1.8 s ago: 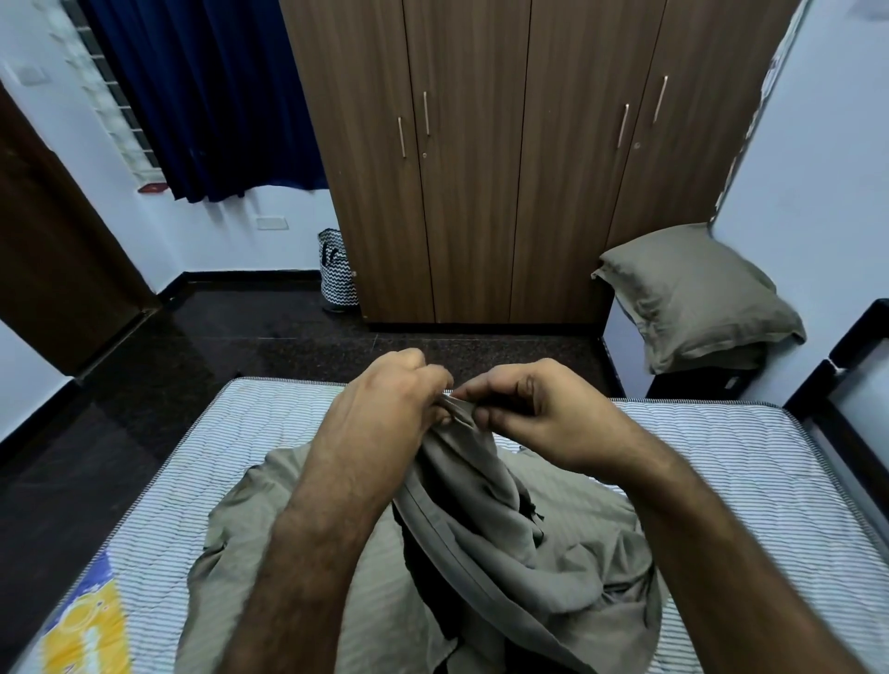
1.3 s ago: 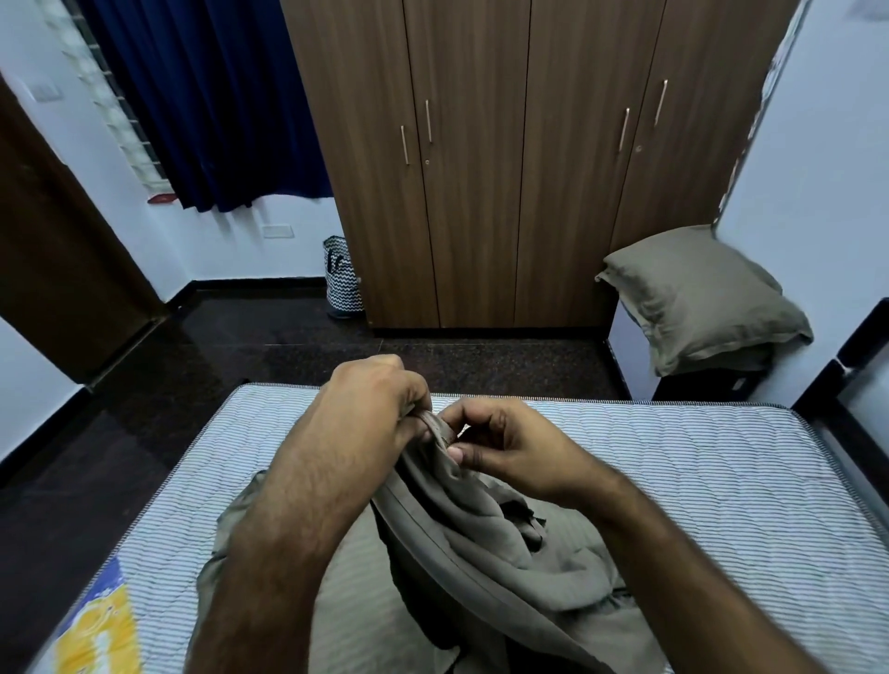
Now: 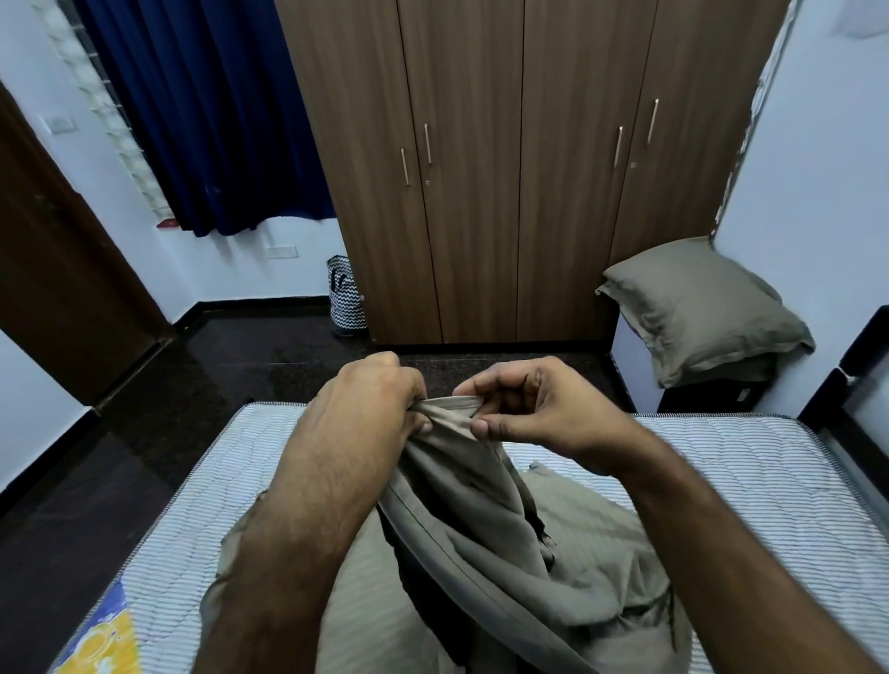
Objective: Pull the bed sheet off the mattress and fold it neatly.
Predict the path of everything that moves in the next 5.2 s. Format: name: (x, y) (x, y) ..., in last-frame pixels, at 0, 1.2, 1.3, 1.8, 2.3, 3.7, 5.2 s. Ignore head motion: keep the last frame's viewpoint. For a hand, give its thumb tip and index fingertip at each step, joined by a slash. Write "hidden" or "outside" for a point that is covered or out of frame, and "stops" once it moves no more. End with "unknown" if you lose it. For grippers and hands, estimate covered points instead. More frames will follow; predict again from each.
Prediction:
olive-grey bed sheet: (458, 563) (466, 529) (461, 533) (435, 547) (420, 561) (430, 566) (451, 565)
left hand: (429, 409)/(423, 399) (465, 385)/(442, 374) (462, 395)/(437, 388) (459, 402)/(456, 415) (434, 383)/(395, 429) (403, 398)/(369, 435) (468, 379)/(413, 401)
right hand: (475, 429)/(459, 396) (496, 397)/(462, 354) (492, 406)/(459, 369) (459, 420)/(428, 395) (427, 436)/(414, 429) (432, 414)/(413, 418) (450, 443)/(413, 421)

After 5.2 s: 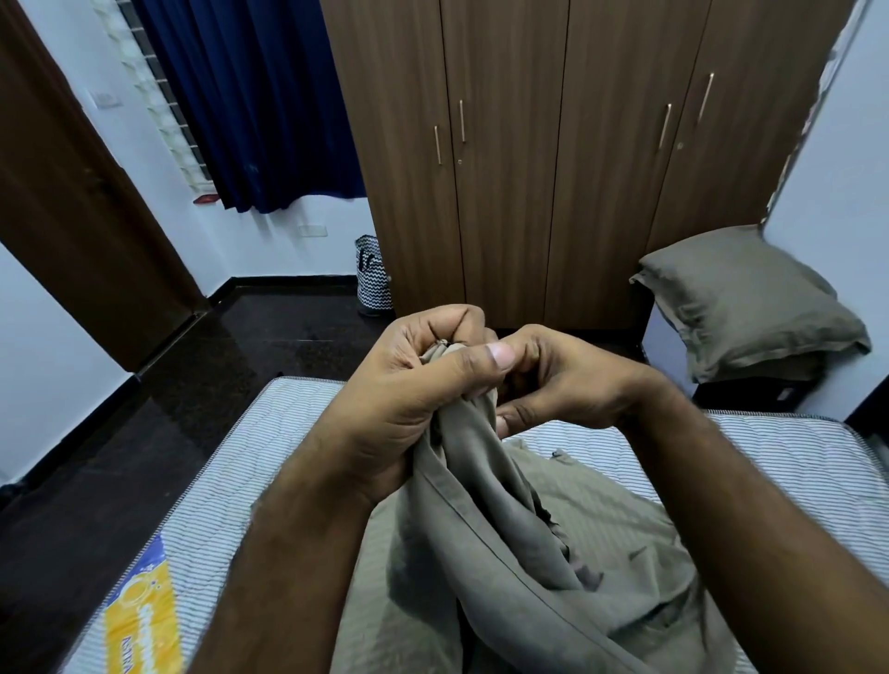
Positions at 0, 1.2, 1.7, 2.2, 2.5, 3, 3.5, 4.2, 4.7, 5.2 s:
olive-grey bed sheet: (486, 549) (480, 560) (470, 547) (562, 454) (550, 477) (493, 475) (507, 476) (504, 462) stops
left hand: (513, 360)/(454, 380) (501, 376)/(469, 423) (456, 332)/(434, 364) (671, 84)/(634, 131) (627, 192)/(591, 218) (558, 219)/(529, 241) (578, 243)/(544, 258) (556, 259)/(530, 274) (547, 283)/(516, 285) (535, 261)/(504, 284)
right hand: (485, 425)/(450, 401) (469, 425)/(449, 411) (494, 418)/(513, 417) (608, 298)/(633, 264) (540, 389)/(552, 416) (517, 323)/(512, 308) (516, 326)/(527, 292) (557, 298)/(553, 287) (587, 333)/(594, 362) (605, 347)/(578, 358)

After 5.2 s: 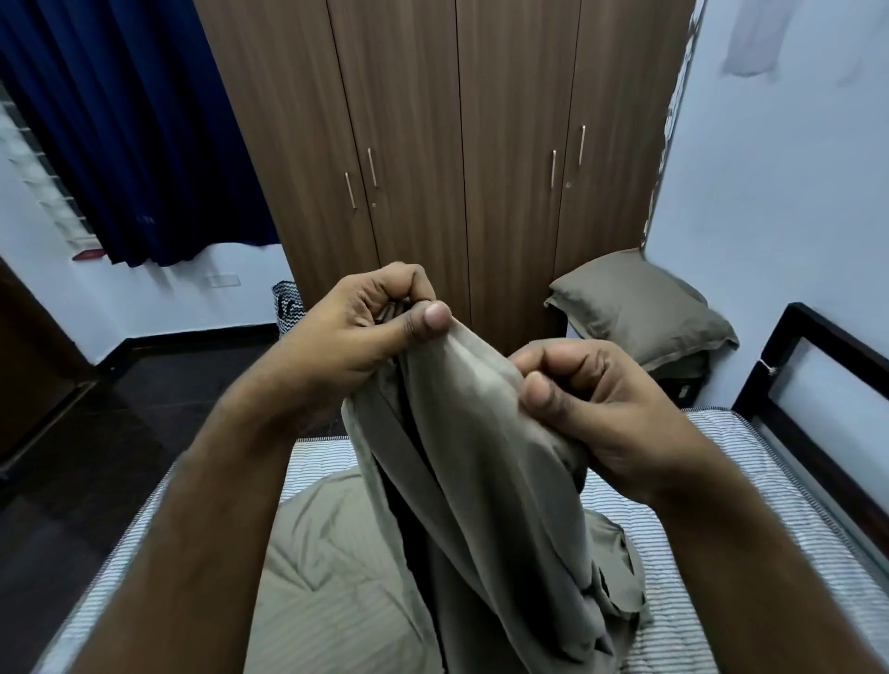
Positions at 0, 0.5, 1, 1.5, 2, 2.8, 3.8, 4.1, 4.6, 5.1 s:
olive-grey bed sheet: (451, 521) (444, 535) (448, 520) (448, 524) (462, 534) (456, 544) (438, 528) (434, 527) (428, 536) (410, 583)
left hand: (455, 311)/(428, 334) (443, 323)/(423, 341) (444, 319)/(413, 345) (445, 330)/(417, 353) (464, 351)/(422, 376) (483, 372)/(436, 395) (459, 354)/(421, 387) (451, 351)/(401, 380) (456, 352)/(413, 359) (494, 449)/(439, 444)
right hand: (528, 388)/(506, 401) (453, 437)/(446, 446) (481, 393)/(489, 385) (491, 383)/(477, 369) (504, 367)/(494, 380) (478, 412)/(462, 407) (490, 398)/(476, 380) (477, 393)/(463, 392) (481, 389)/(474, 409) (468, 422)/(461, 439)

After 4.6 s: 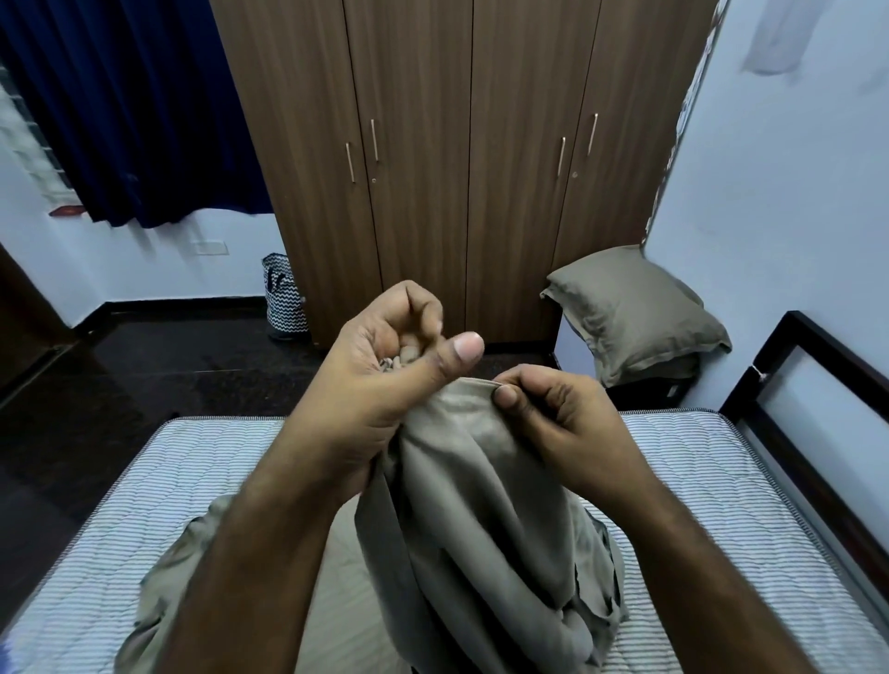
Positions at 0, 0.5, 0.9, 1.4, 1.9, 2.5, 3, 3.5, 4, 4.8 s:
olive-grey bed sheet: (438, 542) (416, 592) (418, 586) (423, 577) (428, 571) (429, 593) (427, 591) (430, 588) (427, 577) (423, 593)
left hand: (482, 346)/(432, 350) (514, 453)/(453, 443) (473, 428)/(437, 429) (480, 428)/(442, 434) (479, 403)/(432, 420) (526, 459)/(450, 456) (492, 448)/(442, 456) (499, 425)/(474, 460) (484, 440)/(467, 410) (480, 445)/(459, 459)
right hand: (496, 385)/(487, 406) (482, 419)/(473, 437) (490, 432)/(467, 403) (496, 421)/(468, 406) (490, 412)/(485, 433) (493, 464)/(473, 458) (503, 440)/(502, 419) (484, 440)/(476, 429) (494, 431)/(491, 419) (498, 443)/(482, 419)

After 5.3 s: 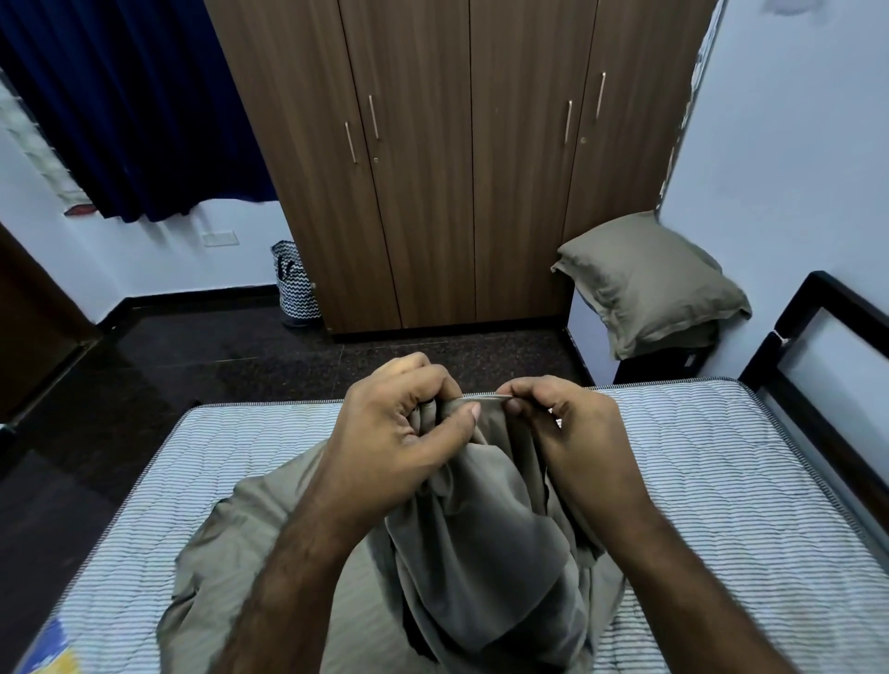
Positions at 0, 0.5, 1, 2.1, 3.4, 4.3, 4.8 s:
left hand: (474, 408)/(454, 427) (485, 427)/(452, 452) (503, 441)/(456, 442) (453, 396)/(433, 427) (444, 385)/(417, 421) (393, 364)/(387, 388) (488, 419)/(420, 448)
right hand: (516, 400)/(499, 396) (496, 407)/(484, 413) (484, 420)/(483, 441) (500, 412)/(488, 418) (516, 396)/(520, 389) (499, 408)/(502, 416) (499, 408)/(500, 416)

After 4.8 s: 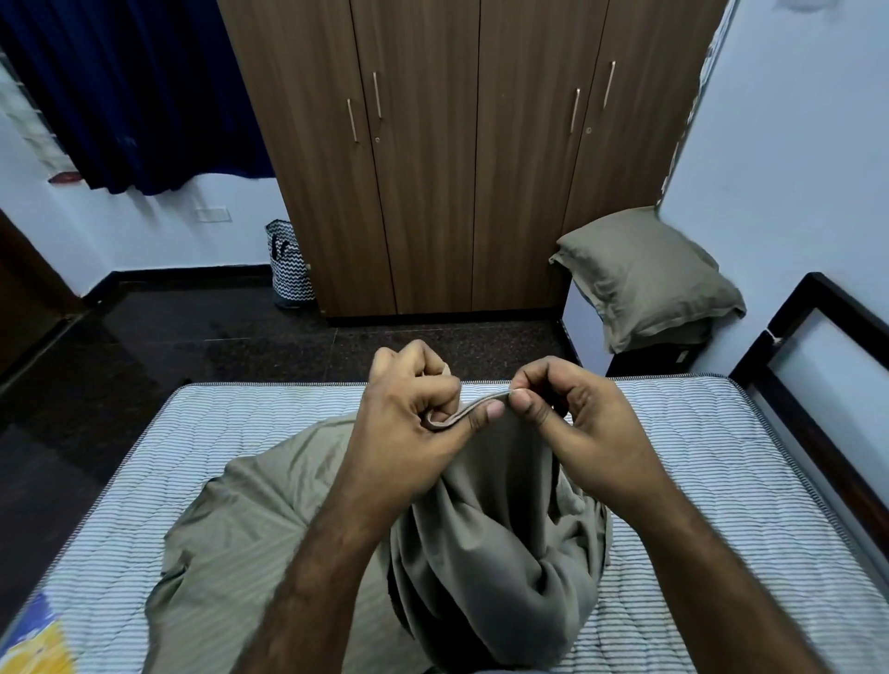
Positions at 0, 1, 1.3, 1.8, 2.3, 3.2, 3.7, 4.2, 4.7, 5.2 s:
olive-grey bed sheet: (431, 549) (430, 557) (440, 557) (440, 563) (436, 552) (432, 534) (432, 538) (427, 559) (418, 559) (416, 562)
left hand: (503, 402)/(434, 429) (485, 400)/(496, 412) (477, 373)/(489, 417) (541, 423)/(479, 435) (493, 418)/(427, 423) (433, 355)/(391, 398) (447, 366)/(414, 395) (487, 412)/(481, 418) (501, 445)/(443, 453) (476, 461)/(415, 466)
right hand: (511, 393)/(513, 401) (505, 401)/(513, 400) (497, 407)/(488, 398) (482, 422)/(479, 410) (505, 417)/(503, 395) (517, 415)/(491, 392) (524, 398)/(515, 415) (511, 394)/(508, 415) (495, 429)/(492, 439) (507, 439)/(491, 420)

